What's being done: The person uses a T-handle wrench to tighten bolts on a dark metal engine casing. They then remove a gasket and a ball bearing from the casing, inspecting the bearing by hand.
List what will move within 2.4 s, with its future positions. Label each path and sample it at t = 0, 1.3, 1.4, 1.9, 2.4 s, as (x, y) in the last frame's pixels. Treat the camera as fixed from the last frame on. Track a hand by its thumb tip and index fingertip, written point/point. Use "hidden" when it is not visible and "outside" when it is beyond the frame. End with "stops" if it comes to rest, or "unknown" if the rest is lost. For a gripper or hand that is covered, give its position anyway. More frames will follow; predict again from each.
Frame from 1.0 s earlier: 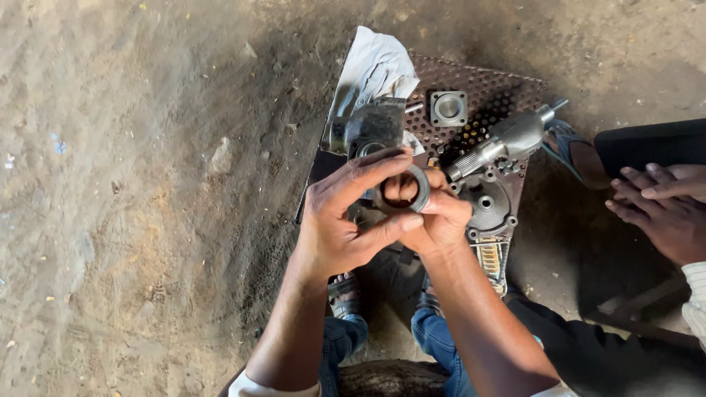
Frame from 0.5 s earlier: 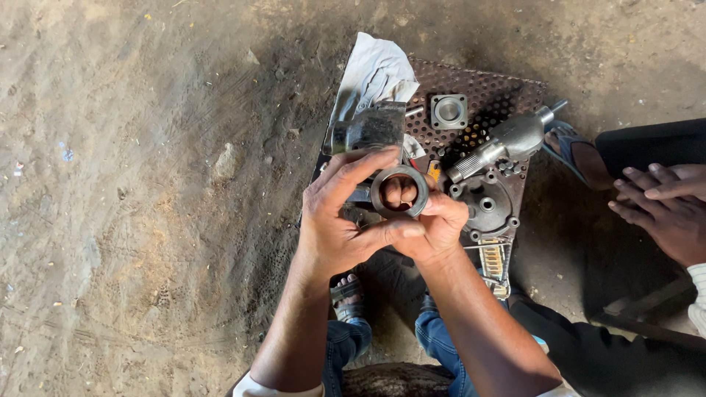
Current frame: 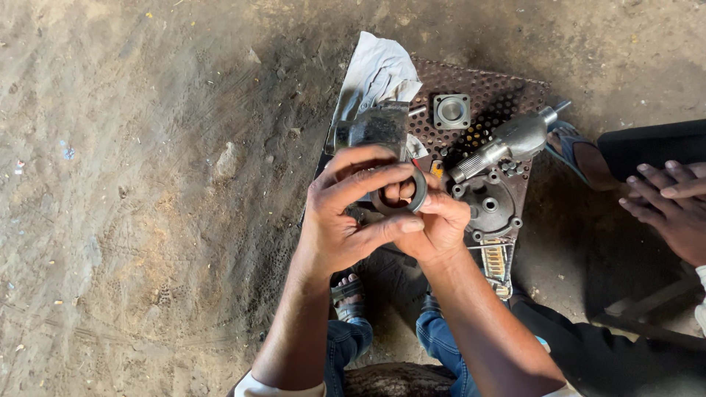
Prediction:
left hand: (415, 226)/(401, 164) (412, 224)/(400, 152) (410, 225)/(400, 153) (405, 223)/(399, 161) (400, 222)/(386, 151)
right hand: (429, 201)/(406, 187) (444, 195)/(412, 186) (445, 196)/(410, 182) (442, 195)/(407, 184) (432, 194)/(406, 178)

